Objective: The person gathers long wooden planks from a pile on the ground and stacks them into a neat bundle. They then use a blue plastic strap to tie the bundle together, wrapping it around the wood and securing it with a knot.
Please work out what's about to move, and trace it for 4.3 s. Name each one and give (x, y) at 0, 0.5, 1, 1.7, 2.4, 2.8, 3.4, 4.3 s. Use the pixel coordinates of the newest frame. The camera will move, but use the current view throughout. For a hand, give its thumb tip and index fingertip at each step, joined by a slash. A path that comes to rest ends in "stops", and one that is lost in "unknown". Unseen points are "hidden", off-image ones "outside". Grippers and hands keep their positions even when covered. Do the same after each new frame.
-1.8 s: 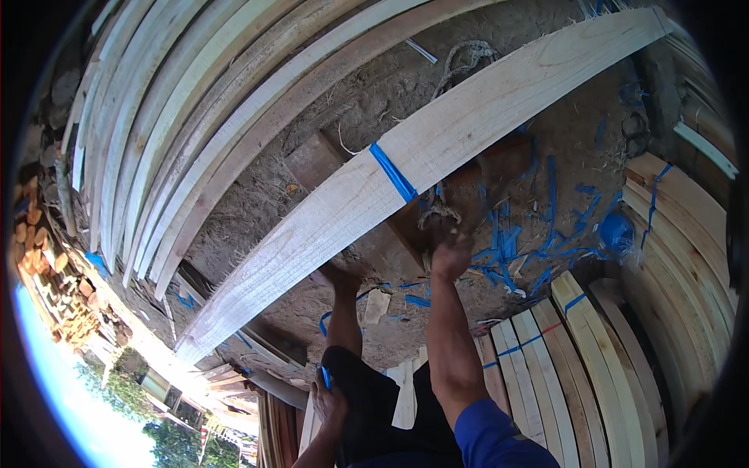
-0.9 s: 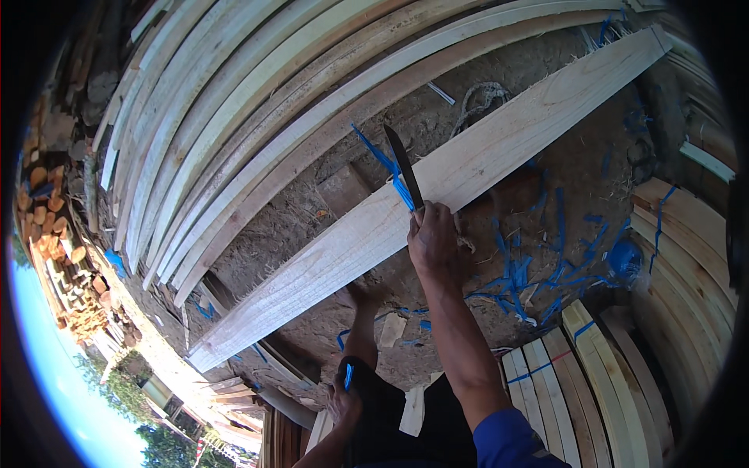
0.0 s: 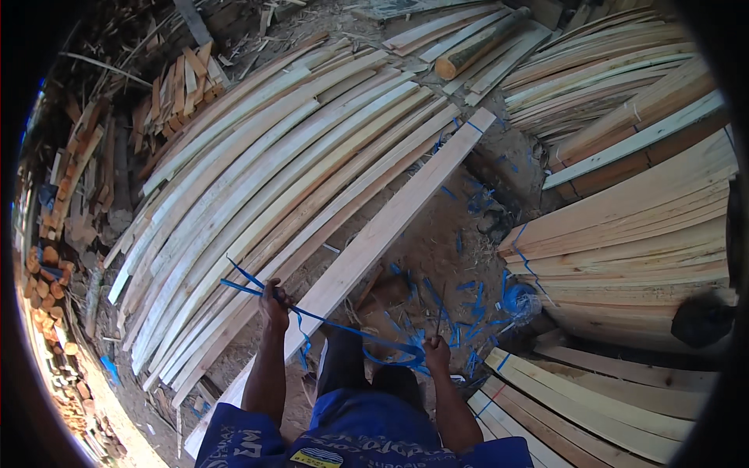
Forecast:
knife with curved wooden handle: (439, 324) (478, 350) (525, 254) (518, 153) (520, 113) (478, 127) (467, 139) (524, 103)
bunch of blue plastic straps: (279, 302) (355, 274) (378, 267) (426, 267) (443, 244) (495, 193) (522, 194) (500, 202)
left hand: (269, 282)/(279, 281) (364, 271)/(368, 278) (398, 267)/(399, 278) (445, 254)/(444, 265) (463, 232)/(462, 241) (502, 190)/(503, 199) (526, 191)/(527, 198) (506, 196)/(512, 203)
right hand: (426, 342)/(429, 342) (459, 370)/(461, 372) (521, 278)/(523, 280) (522, 166)/(522, 164) (524, 122)/(528, 129) (490, 130)/(494, 129) (479, 144)/(482, 142) (530, 116)/(534, 114)

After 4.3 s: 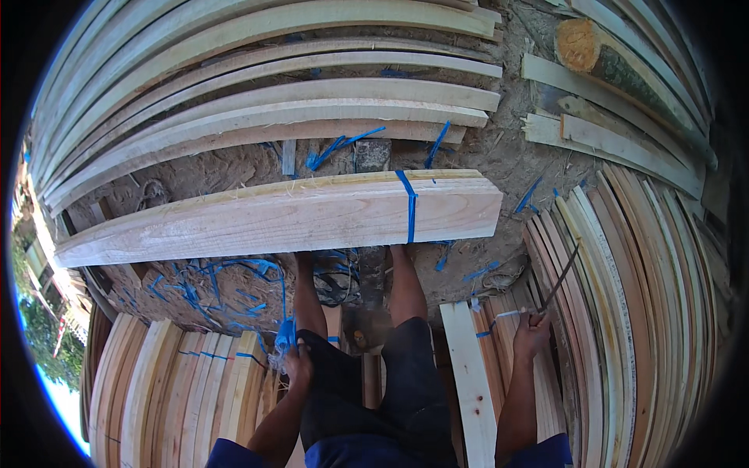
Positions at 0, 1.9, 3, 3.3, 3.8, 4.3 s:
knife with curved wooden handle: (557, 284) (480, 281) (514, 188) (504, 177) (501, 171) (491, 163)
bunch of blue plastic straps: (289, 333) (381, 342) (331, 185) (333, 182) stops
blue plastic strap: (411, 205) (355, 285) hidden hidden hidden hidden
left hand: (300, 342)/(302, 348) (394, 347)/(406, 352) (338, 180)/(333, 183) stops
right hand: (523, 308)/(530, 317) (429, 344)/(443, 336) (542, 212)/(552, 213) (530, 198)/(541, 205) (524, 193)/(534, 198) (514, 182)/(522, 185)

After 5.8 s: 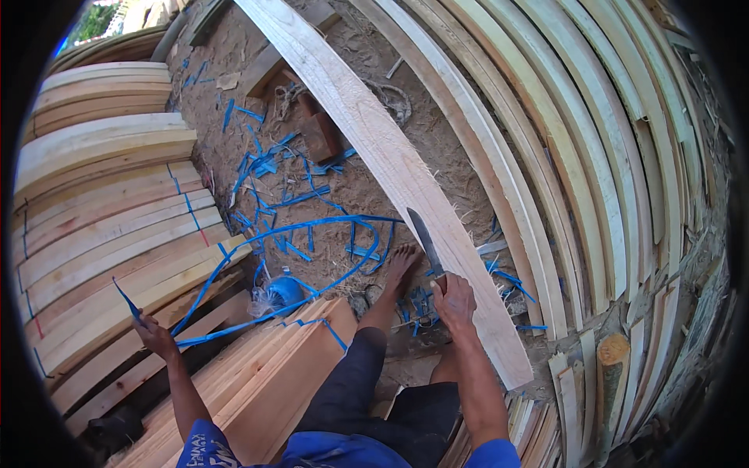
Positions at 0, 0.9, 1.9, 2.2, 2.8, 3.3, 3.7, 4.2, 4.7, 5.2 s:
knife with curved wooden handle: (427, 248) (326, 103) (335, 113) (335, 113) (364, 131) (338, 182) (338, 182) (338, 182) hidden hidden
bunch of blue plastic straps: (217, 332) (308, 322) (310, 327) (325, 351) (298, 358) (309, 338) (318, 384) outside outside outside
left hand: (139, 315)/(141, 311) (277, 333)/(286, 335) (304, 311)/(323, 322) (266, 335)/(277, 339) (255, 360)/(269, 364) (290, 339)/(302, 347) (322, 382)/(337, 388) outside outside outside
right hand: (434, 286)/(446, 277) (343, 139)/(359, 120) (304, 287)/(313, 280) (389, 168)/(403, 137) (369, 174)/(381, 163) (313, 227)/(322, 207) (324, 401)/(302, 366) outside outside outside

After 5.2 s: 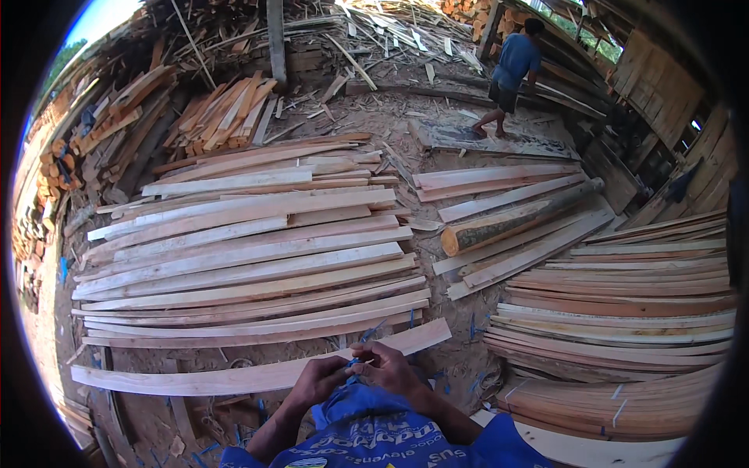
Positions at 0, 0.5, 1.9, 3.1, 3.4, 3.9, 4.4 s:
bunch of blue plastic straps: (353, 364) (363, 366) (364, 382) (356, 371) (353, 371) (362, 373) (336, 373)
left hand: (351, 372)/(353, 370) (363, 368)/(365, 373) (359, 390)/(357, 376) (349, 374)/(353, 374) (348, 379)/(350, 374) (351, 375)/(351, 373) (337, 352)/(333, 347)
right hand: (354, 366)/(352, 356) (371, 373)/(369, 366) (368, 384)/(365, 375) (363, 373)/(362, 370) (358, 373)/(358, 372) (371, 371)/(371, 371) (347, 381)/(354, 384)

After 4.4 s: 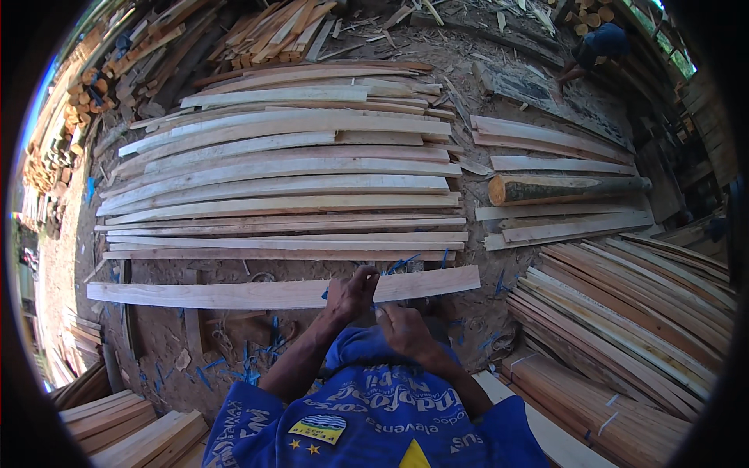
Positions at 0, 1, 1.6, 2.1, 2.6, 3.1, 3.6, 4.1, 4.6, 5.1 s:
bunch of blue plastic straps: (369, 302) (416, 239) (435, 254) (447, 250) (454, 267) (432, 280) (465, 258) (448, 275) (448, 284) (441, 294)
left hand: (374, 279)/(371, 273) (375, 229)/(387, 223) (374, 283)/(380, 283) (420, 289)/(423, 290) (398, 282)/(404, 287) (376, 283)/(386, 293) (446, 295)/(447, 308) (433, 277)/(433, 284) (439, 288)/(439, 291) (445, 294)/(438, 292)
right hand: (379, 313)/(385, 317) (447, 244)/(443, 236) (480, 229)/(482, 230) (472, 239)/(467, 239) (504, 245)/(501, 259) (482, 261)/(486, 271) (485, 252)/(499, 240) (447, 295)/(450, 287) (450, 290)/(454, 280) (451, 297)/(438, 291)

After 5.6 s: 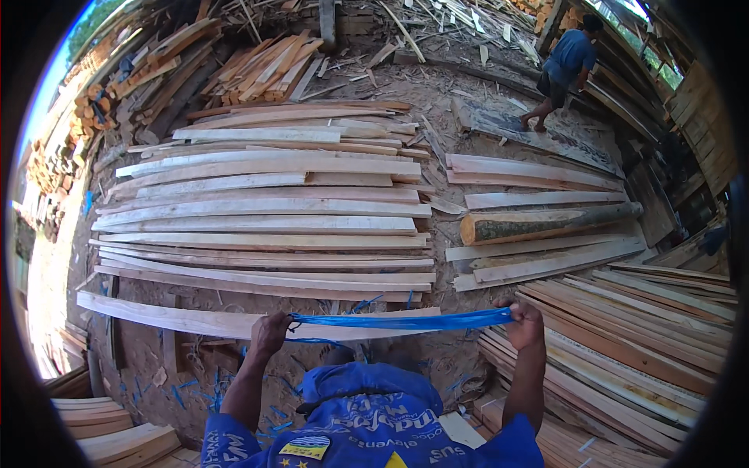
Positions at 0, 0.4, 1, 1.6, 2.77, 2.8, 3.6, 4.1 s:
bunch of blue plastic straps: (398, 321) (398, 267) (400, 325) (397, 355) (267, 442) (266, 450) hidden hidden
left hand: (290, 319)/(286, 325) (273, 305)/(277, 317) (356, 310)/(359, 317) (362, 377)/(356, 402) outside outside (382, 281)/(379, 286) (458, 194)/(457, 198)
right hand: (518, 309)/(515, 310) (543, 267)/(541, 266) (434, 293)/(429, 308) (427, 323)/(427, 327) (402, 333)/(402, 336) (418, 326)/(418, 330) (504, 329)/(501, 333) (521, 252)/(518, 256)

